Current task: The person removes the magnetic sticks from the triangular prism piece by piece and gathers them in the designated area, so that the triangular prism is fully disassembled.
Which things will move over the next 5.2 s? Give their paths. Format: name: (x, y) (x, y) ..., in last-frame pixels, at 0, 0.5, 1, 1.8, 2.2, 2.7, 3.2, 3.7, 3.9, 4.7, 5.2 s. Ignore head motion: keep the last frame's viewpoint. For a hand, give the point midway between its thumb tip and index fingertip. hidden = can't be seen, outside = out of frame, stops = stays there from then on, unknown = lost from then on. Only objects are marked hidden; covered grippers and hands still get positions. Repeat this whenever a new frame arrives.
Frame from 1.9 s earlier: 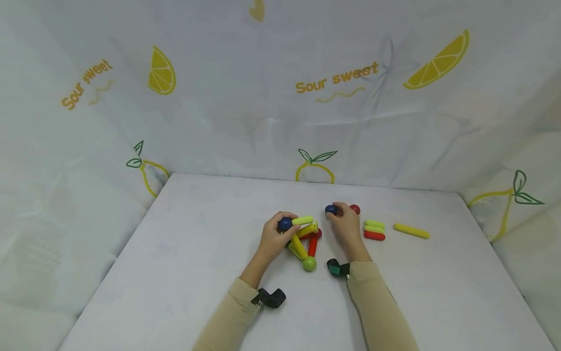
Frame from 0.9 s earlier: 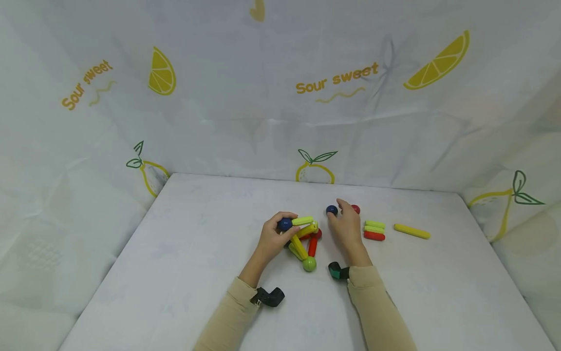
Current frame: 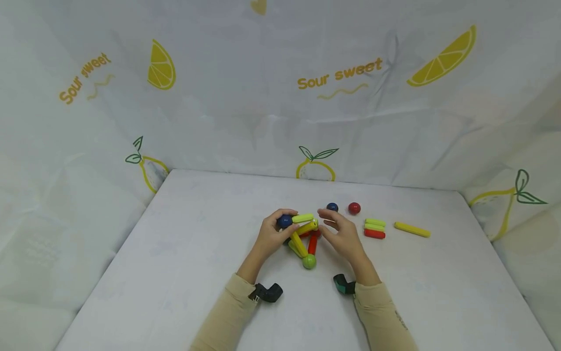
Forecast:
short lime-green magnetic stick: (316, 224) (316, 225) (320, 222) (329, 222) (355, 229) (370, 236) (374, 239) stops
right hand: (325, 220) (319, 224) (326, 222) (341, 219) (367, 225) (383, 235) (388, 238) (394, 237) (393, 232) (328, 222) (312, 217)

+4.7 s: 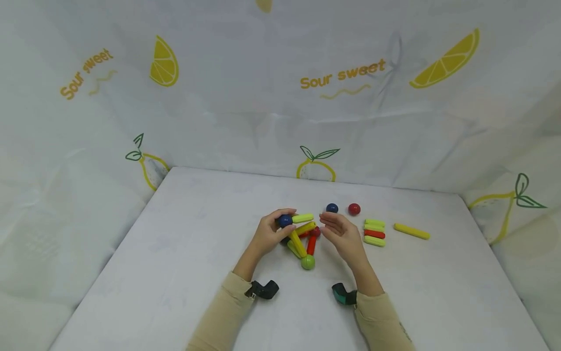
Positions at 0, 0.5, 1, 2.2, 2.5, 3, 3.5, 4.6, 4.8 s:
short lime-green magnetic stick: (302, 217) (303, 218) (306, 214) (377, 236) (375, 242) (376, 245) stops
right hand: (328, 222) (312, 217) (316, 215) (389, 235) (388, 242) (389, 246) (393, 239) (314, 226) (314, 227)

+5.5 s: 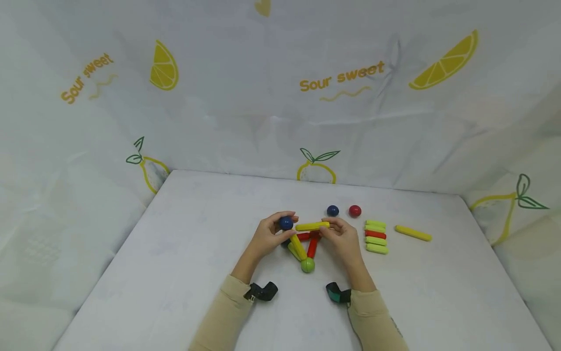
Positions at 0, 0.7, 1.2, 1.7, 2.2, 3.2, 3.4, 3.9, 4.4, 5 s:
long yellow magnetic stick: (313, 226) (377, 221) (411, 232) (414, 239) stops
left hand: (302, 225) (302, 225) (302, 225) (302, 225) (302, 225) (301, 235) (302, 236) stops
right hand: (328, 224) (393, 222) (427, 234) (431, 239) (438, 243) (414, 224) (388, 221) (330, 229) (320, 232) (321, 233)

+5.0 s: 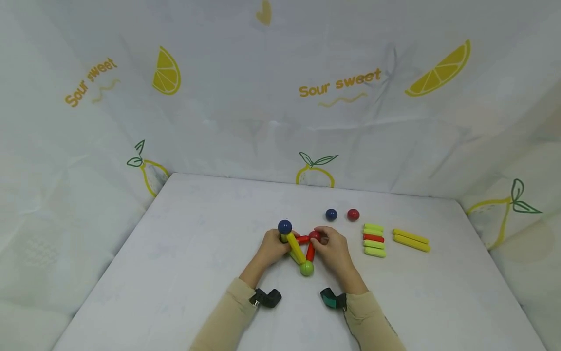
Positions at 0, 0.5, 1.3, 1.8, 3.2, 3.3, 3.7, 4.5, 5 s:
red magnetic ball: (315, 237) (315, 236) (341, 226) (342, 223) stops
right hand: (319, 235) (319, 235) (349, 223) (352, 220) (313, 220) (305, 222) (292, 224) (295, 222) (297, 221)

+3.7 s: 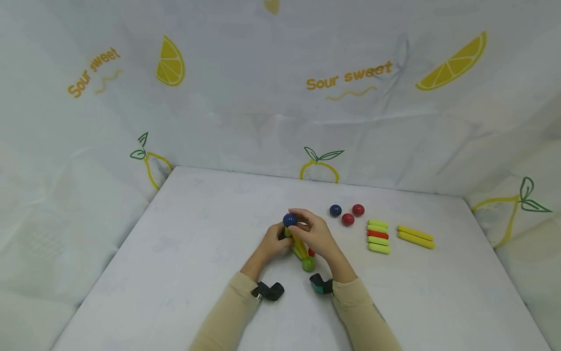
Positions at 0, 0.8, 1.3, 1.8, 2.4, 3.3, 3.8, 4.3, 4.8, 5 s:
blue magnetic ball: (290, 220) (295, 219) (297, 217) (299, 217) (326, 218) (332, 223) stops
right hand: (296, 220) (300, 218) (302, 217) (305, 217) (330, 217) (339, 221) (335, 217) (307, 224) (296, 230) (296, 231)

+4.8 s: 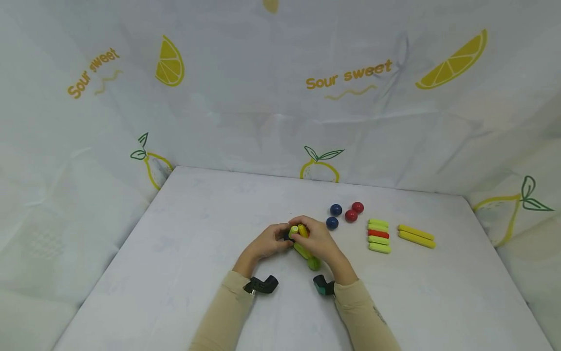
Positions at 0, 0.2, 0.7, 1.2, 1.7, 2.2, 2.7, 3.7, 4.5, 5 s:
short lime-green magnetic stick: (294, 231) (293, 231) (293, 229) (294, 220) (317, 218) (362, 241) (381, 252) stops
right hand: (296, 230) (296, 231) (296, 229) (298, 219) (325, 216) (370, 238) (388, 249) (395, 249) (319, 230) (308, 230)

